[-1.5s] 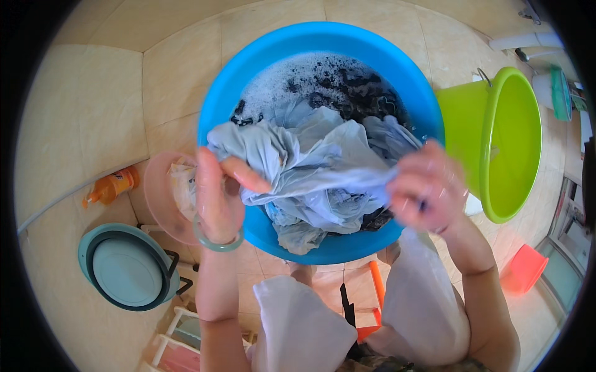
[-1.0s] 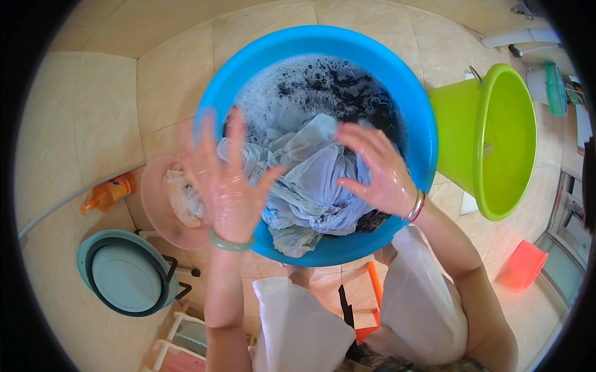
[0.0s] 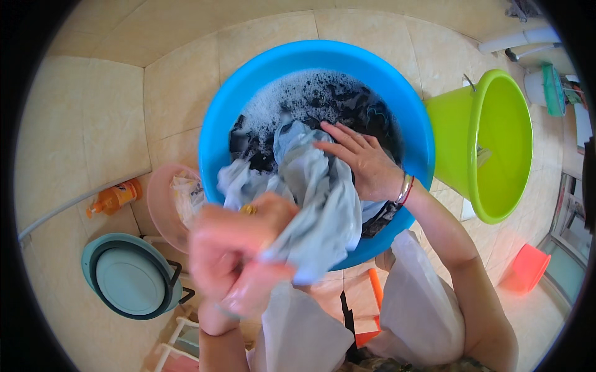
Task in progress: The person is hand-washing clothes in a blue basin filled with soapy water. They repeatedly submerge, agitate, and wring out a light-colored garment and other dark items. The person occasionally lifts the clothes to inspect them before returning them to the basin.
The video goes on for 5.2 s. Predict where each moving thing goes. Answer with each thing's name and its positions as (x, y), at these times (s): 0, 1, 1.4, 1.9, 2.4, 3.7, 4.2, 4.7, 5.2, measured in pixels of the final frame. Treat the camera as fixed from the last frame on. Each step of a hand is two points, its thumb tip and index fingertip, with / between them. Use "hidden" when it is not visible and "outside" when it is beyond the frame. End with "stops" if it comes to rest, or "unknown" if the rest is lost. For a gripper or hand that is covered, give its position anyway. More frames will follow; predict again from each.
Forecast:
light blue garment: (312, 200) (330, 176) (334, 180) (330, 165) (327, 180) (338, 180) (318, 188) (332, 199) (414, 323)
left hand: (271, 235)/(256, 201) (301, 137)/(283, 126) (292, 136)/(285, 133) (284, 132)/(316, 134) (290, 143)/(297, 158) (323, 213)/(305, 195) (327, 227)/(320, 212) (326, 202)/(320, 182) (380, 235)/(377, 151)
right hand: (338, 196)/(322, 144) (312, 139)/(313, 130) (309, 165)/(310, 152) (263, 217)/(279, 210) (329, 133)/(337, 130) (365, 225)/(382, 207) (344, 196)/(332, 131) (365, 185)/(351, 152) unknown

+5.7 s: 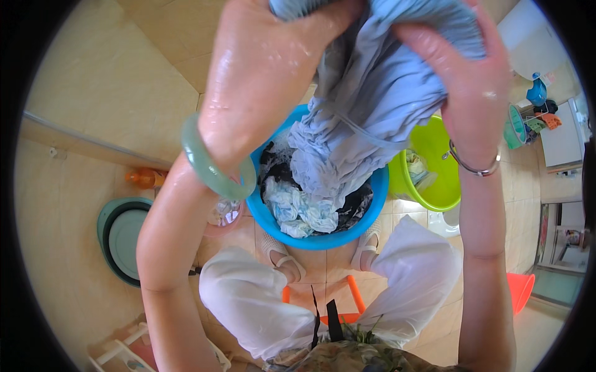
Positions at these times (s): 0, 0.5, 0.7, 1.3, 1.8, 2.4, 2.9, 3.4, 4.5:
light blue garment: (368, 98) (313, 164) (314, 166) (315, 176) (315, 174) (312, 166) (322, 165) (361, 167) (321, 124)
left hand: (344, 23)/(346, 15) (308, 178)/(313, 158) (310, 186)/(312, 166) (305, 174)/(308, 164) (304, 184)/(308, 182) (303, 174)/(305, 168) (313, 139)/(311, 127) (380, 128)/(326, 38) (351, 67)/(249, 8)
right hand: (387, 40)/outside (330, 179)/(316, 159) (324, 188)/(314, 168) (322, 180)/(316, 169) (325, 190)/(325, 188) (327, 174)/(319, 169) (325, 147)/(326, 134) (362, 119)/(363, 76) (324, 156)/(338, 125)

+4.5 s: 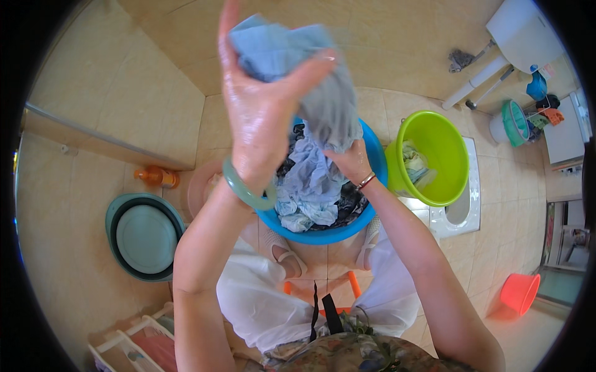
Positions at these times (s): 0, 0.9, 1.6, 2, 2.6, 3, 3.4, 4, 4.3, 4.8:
light blue garment: (319, 116) (340, 146) (318, 149) (321, 150) (326, 164) (324, 160) (316, 160) (314, 182) (320, 182) (319, 170)
left hand: (326, 62)/(248, 19) (348, 165)/(314, 107) (330, 143)/(321, 130) (336, 146)/(334, 129) (345, 155)/(337, 151) (347, 156)/(337, 141) (338, 166)/(338, 137) (346, 159)/(339, 157) (346, 164)/(333, 158) (346, 176)/(344, 145)
right hand: (327, 149)/(340, 121) (360, 119)/(368, 103) (333, 130)/(347, 101) (312, 134)/(320, 86) (314, 129)/(321, 116) (314, 132)/(320, 98) (310, 149)/(301, 125) (311, 135)/(318, 132) (315, 136)/(325, 134) (314, 137)/(303, 129)

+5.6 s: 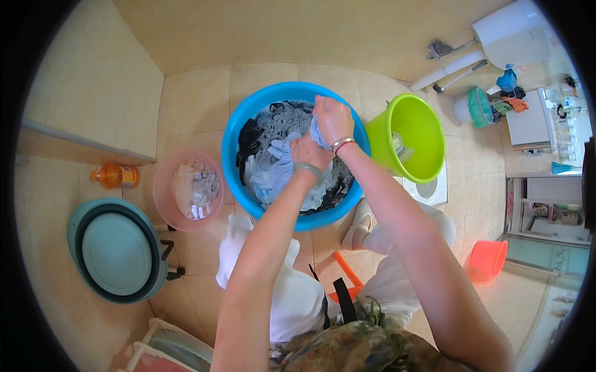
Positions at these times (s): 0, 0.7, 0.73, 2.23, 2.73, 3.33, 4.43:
light blue garment: (305, 158) (334, 168) (333, 169) (337, 172) (330, 170) (325, 163) (329, 163)
left hand: (335, 143)/(324, 132) (360, 184)/(356, 157) (358, 187)/(356, 160) (335, 156)/(349, 157) (347, 170)/(333, 158) (319, 134)/(338, 137) (324, 150)/(328, 153)
right hand: (313, 99)/(315, 108) (350, 154)/(337, 158) (344, 159)/(334, 161) (348, 126)/(331, 125) (323, 144)/(326, 127) (327, 153)/(329, 118) (317, 129)/(321, 118)

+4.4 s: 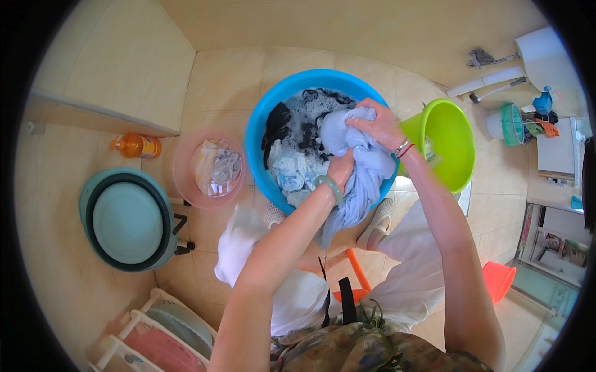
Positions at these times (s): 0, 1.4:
light blue garment: (359, 160) (363, 146)
left hand: (356, 145)/(359, 149) (384, 146)/(362, 124)
right hand: (351, 123)/(357, 112) (372, 105)/(362, 102)

